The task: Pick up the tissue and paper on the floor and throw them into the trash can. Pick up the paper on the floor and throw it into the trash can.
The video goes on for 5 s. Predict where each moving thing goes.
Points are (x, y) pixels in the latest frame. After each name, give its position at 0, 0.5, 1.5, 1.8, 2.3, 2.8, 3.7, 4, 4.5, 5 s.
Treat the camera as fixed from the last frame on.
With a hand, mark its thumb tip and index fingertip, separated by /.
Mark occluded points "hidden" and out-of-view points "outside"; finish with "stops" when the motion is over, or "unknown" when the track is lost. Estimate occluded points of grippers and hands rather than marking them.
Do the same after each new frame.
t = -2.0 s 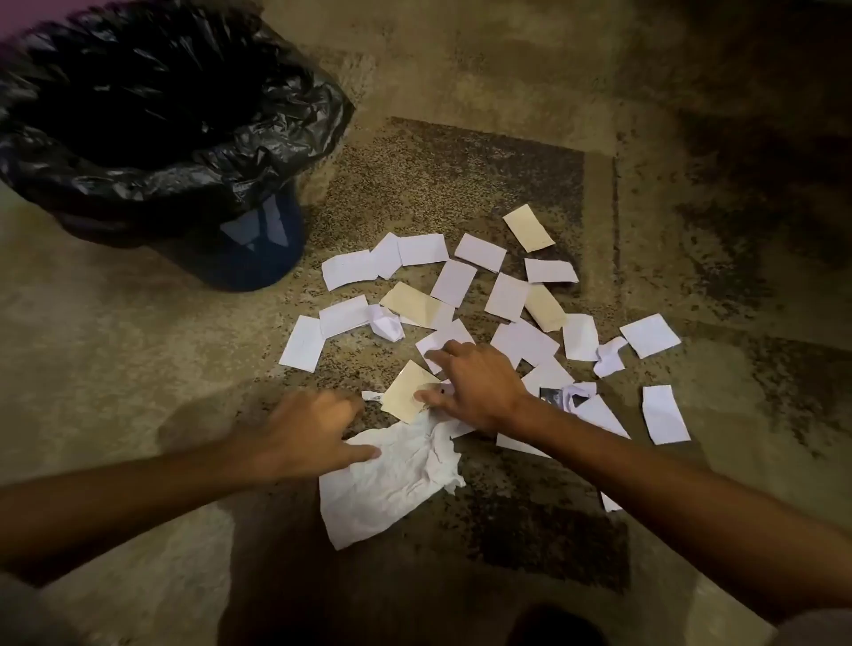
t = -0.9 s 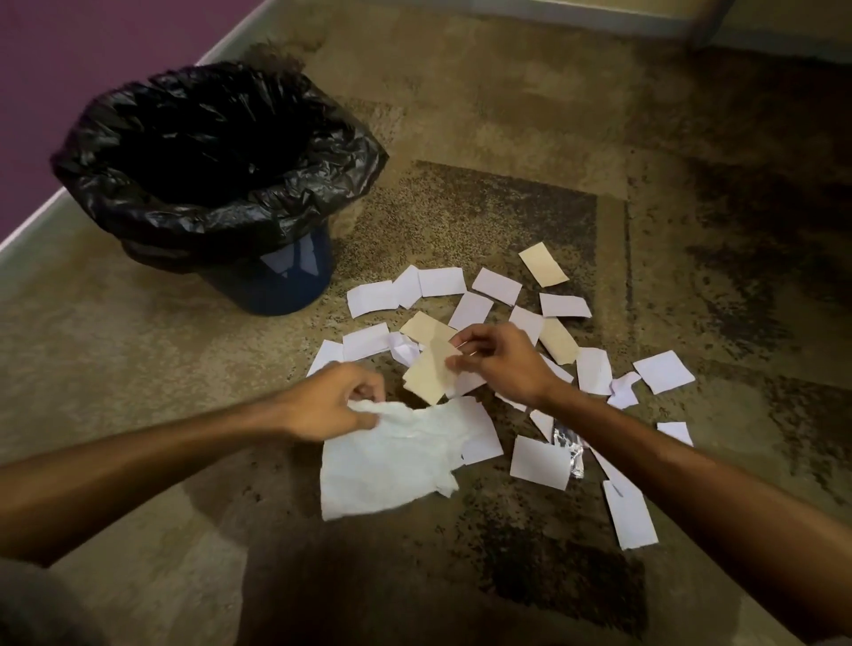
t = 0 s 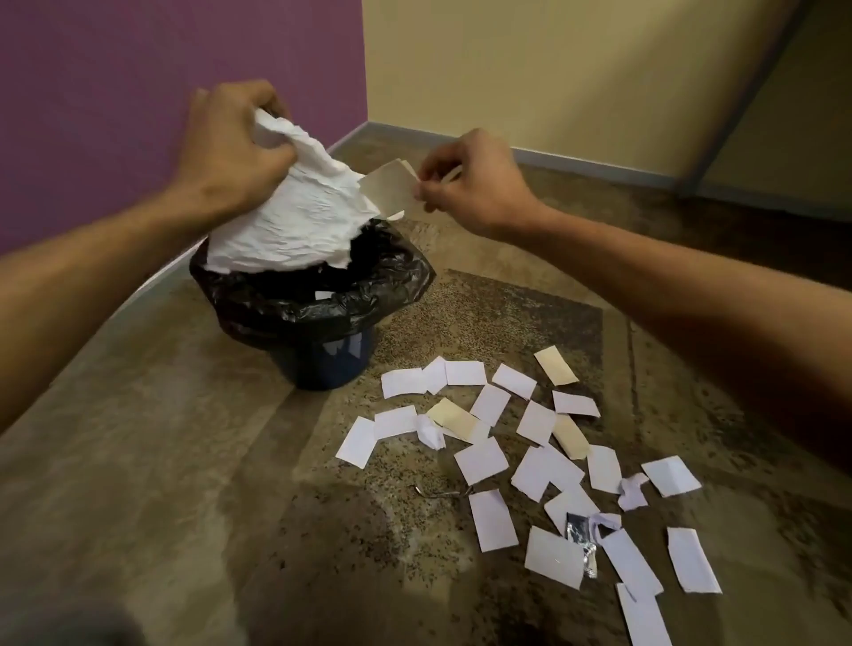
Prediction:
crumpled white tissue: (293, 210) (275, 264) (311, 283) stops
tan paper piece: (390, 188) (338, 278) hidden hidden hidden hidden hidden hidden hidden hidden
white paper slip: (357, 442) (357, 442) (357, 442) (357, 442) (357, 442) (363, 440) (351, 428) (368, 411) (413, 333) (285, 216)
tan paper piece: (453, 417) (453, 417) (453, 417) (453, 417) (446, 415) (455, 401) (454, 387) (446, 371) (449, 296) (369, 224)
left hand: (283, 139)/(285, 130) (289, 229)/(292, 218) (375, 430)/(379, 406) (379, 442)/(368, 404) (377, 449)/(377, 404) (375, 451)/(370, 410) (356, 435)/(360, 407) (372, 427)/(375, 398) (421, 346)/(424, 300) (283, 219)/(278, 170)
right hand: (419, 186)/(419, 189) (367, 240)/(365, 224) (455, 407)/(457, 387) (455, 416)/(454, 389) (449, 418)/(454, 403) (452, 397)/(450, 384) (460, 388)/(452, 370) (451, 373)/(450, 362) (458, 295)/(453, 282) (383, 215)/(373, 202)

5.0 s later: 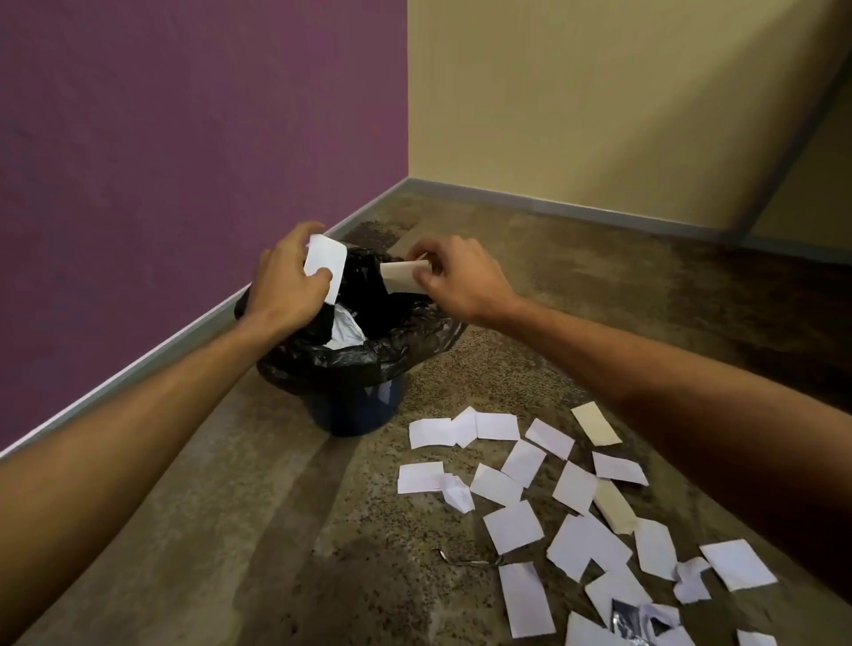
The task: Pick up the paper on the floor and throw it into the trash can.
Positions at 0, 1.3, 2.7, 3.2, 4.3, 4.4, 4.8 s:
white paper slip: (421, 477) (421, 477) (437, 456) (456, 334) hidden hidden hidden
white paper slip: (497, 485) (497, 485) (487, 467) (496, 356) hidden hidden hidden
left hand: (322, 270)/(321, 224) (439, 446)/(440, 427) (433, 455)/(427, 446) (440, 342)/(427, 355) (380, 301)/(358, 279) (405, 322)/(388, 300) (475, 411)/(462, 391)
right hand: (418, 267)/(408, 255) (486, 432)/(485, 413) (484, 461)/(482, 446) (499, 342)/(497, 337) (418, 287)/(420, 280) (441, 317)/(441, 308) (512, 430)/(513, 412)

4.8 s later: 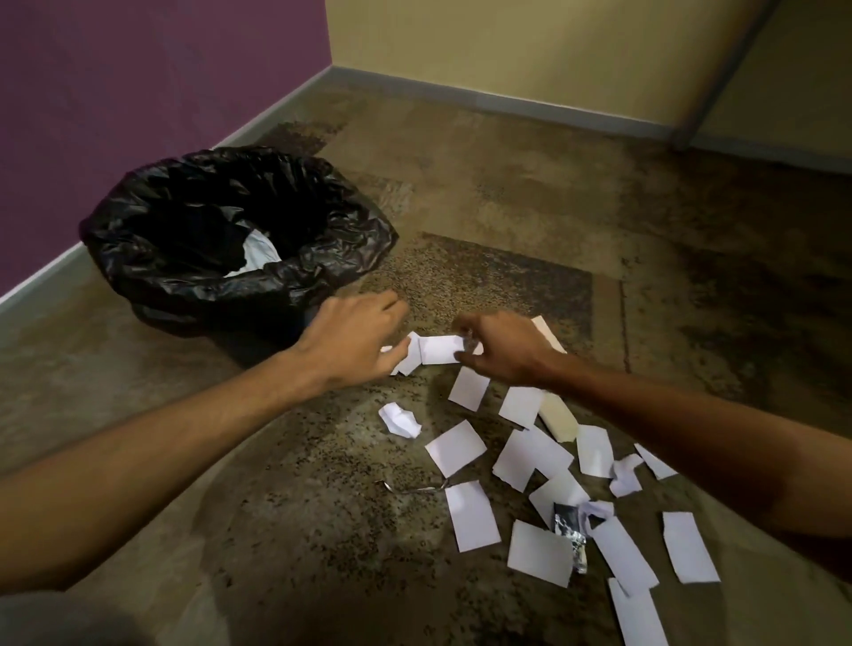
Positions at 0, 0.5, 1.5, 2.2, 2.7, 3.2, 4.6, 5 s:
small crumpled white paper: (399, 421) (405, 420) (418, 301) (236, 171) hidden hidden hidden hidden
white paper slip: (469, 388) (469, 388) (466, 300) (311, 169) hidden hidden hidden hidden
white paper slips: (371, 363) (371, 363) (371, 363) (371, 363) (371, 363) (371, 363) (380, 358) (385, 339)
left hand: (411, 337)/(397, 316) (407, 431)/(430, 384) (427, 306)/(427, 297) (241, 176)/(243, 179) (239, 202)/(217, 167) (367, 259)/(359, 246) (384, 372)/(373, 336) (393, 353)/(376, 325)
right hand: (456, 353)/(457, 334) (459, 400)/(476, 355) (472, 295)/(476, 301) (344, 164)/(345, 191) (313, 196)/(313, 181) (452, 309)/(452, 291) (444, 363)/(445, 329) (457, 353)/(452, 340)

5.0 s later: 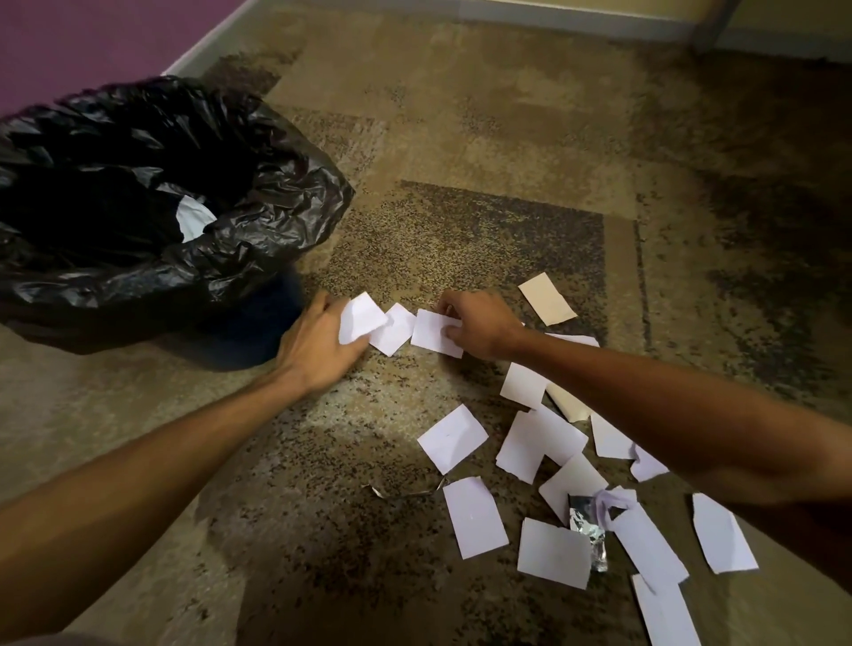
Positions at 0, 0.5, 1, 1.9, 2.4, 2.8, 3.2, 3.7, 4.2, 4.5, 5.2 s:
white paper slips: (361, 317) (399, 322) (410, 334) (409, 282) (263, 67) (46, 52) (146, 220) hidden hidden hidden hidden
white paper slips: (437, 333) (496, 320) (491, 332) (476, 264) (345, 138) (121, 62) hidden hidden hidden hidden hidden
left hand: (370, 333)/(349, 301) (410, 329)/(379, 305) (407, 345)/(399, 307) (389, 278)/(395, 262) (208, 65)/(213, 17) outside/(6, 26) (68, 138)/(14, 73) (312, 227)/(286, 155) (463, 386)/(439, 371) (464, 445)/(426, 426) (458, 455)/(452, 412)
right hand: (447, 326)/(441, 311) (499, 324)/(508, 312) (496, 339)/(506, 316) (490, 267)/(510, 279) (384, 141)/(378, 137) (211, 76)/(213, 68) (138, 115)/(145, 17) (354, 220)/(357, 167) (515, 330)/(518, 303) (536, 380)/(540, 348) (526, 410)/(537, 359)

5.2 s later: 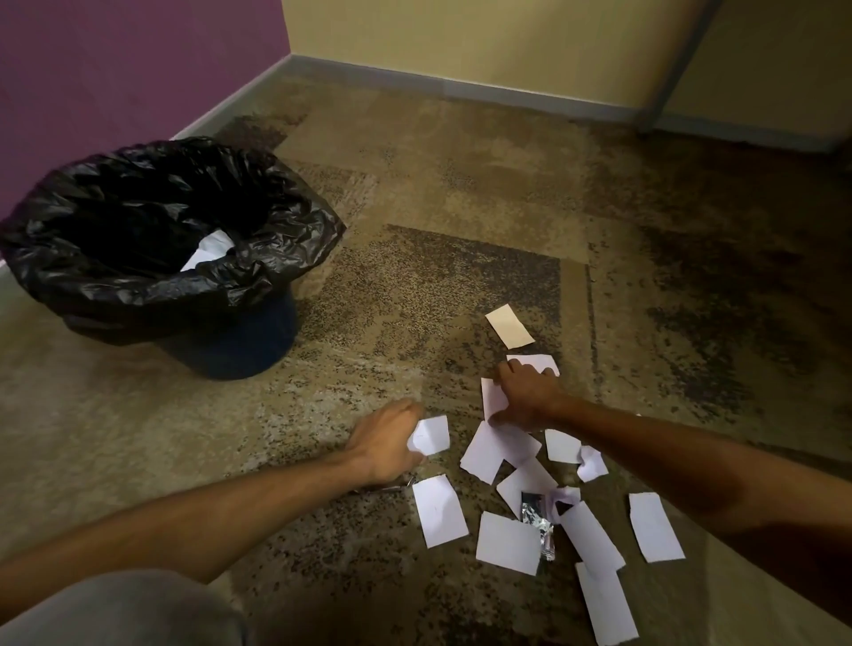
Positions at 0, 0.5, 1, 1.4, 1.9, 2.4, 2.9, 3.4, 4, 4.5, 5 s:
white paper slip: (430, 436) (417, 400) (380, 302) (266, 186) (146, 186) hidden hidden hidden hidden hidden hidden
white paper slip: (494, 398) (487, 390) (445, 315) (365, 214) (239, 163) hidden hidden hidden hidden hidden hidden
white paper slips: (441, 510) (441, 510) (441, 510) (441, 510) (441, 510) (441, 510) (441, 510) (441, 510) (443, 518) (458, 492) (478, 473)
tan paper with white slip: (524, 419) (524, 419) (524, 419) (524, 419) (524, 419) (524, 419) (524, 419) (524, 419) (510, 416) (502, 429) (505, 429)
left hand: (426, 455)/(422, 419) (416, 402)/(419, 379) (376, 304)/(374, 302) (265, 190)/(258, 183) (142, 196)/(143, 192) (181, 191)/(157, 177) (355, 305)/(344, 289) (431, 455)/(442, 405) (432, 520)/(460, 466) (452, 464)/(457, 460) (486, 474)/(477, 413)
right hand: (487, 419)/(498, 376) (479, 405)/(492, 379) (441, 317)/(455, 330) (362, 214)/(377, 217) (261, 153)/(270, 179) (255, 164)/(263, 163) (408, 310)/(410, 302) (501, 406)/(507, 385) (499, 440)/(515, 397) (494, 450)/(508, 415) (500, 459)/(510, 412)

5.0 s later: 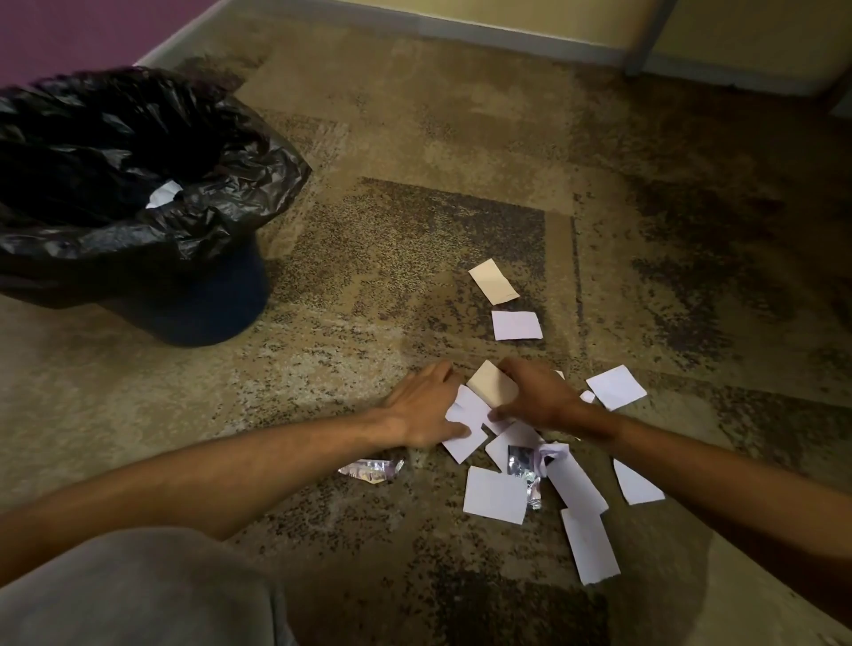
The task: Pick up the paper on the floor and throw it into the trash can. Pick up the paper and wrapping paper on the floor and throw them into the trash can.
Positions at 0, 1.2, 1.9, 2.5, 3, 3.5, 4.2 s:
white paper slips: (465, 429) (433, 392) (320, 193) outside hidden hidden hidden
tan paper with white slip: (491, 385) (491, 386) (413, 235) (107, 24) hidden hidden hidden
left hand: (472, 430)/(463, 370) (441, 391)/(440, 379) (326, 180)/(326, 179) outside (17, 105)/outside (220, 210)/(197, 152) (388, 412)/(400, 374)
right hand: (486, 415)/(495, 368) (490, 385)/(495, 388) (425, 233)/(421, 226) (164, 43)/(164, 21) (94, 84)/(109, 63) (335, 221)/(339, 184) (502, 356)/(499, 341)

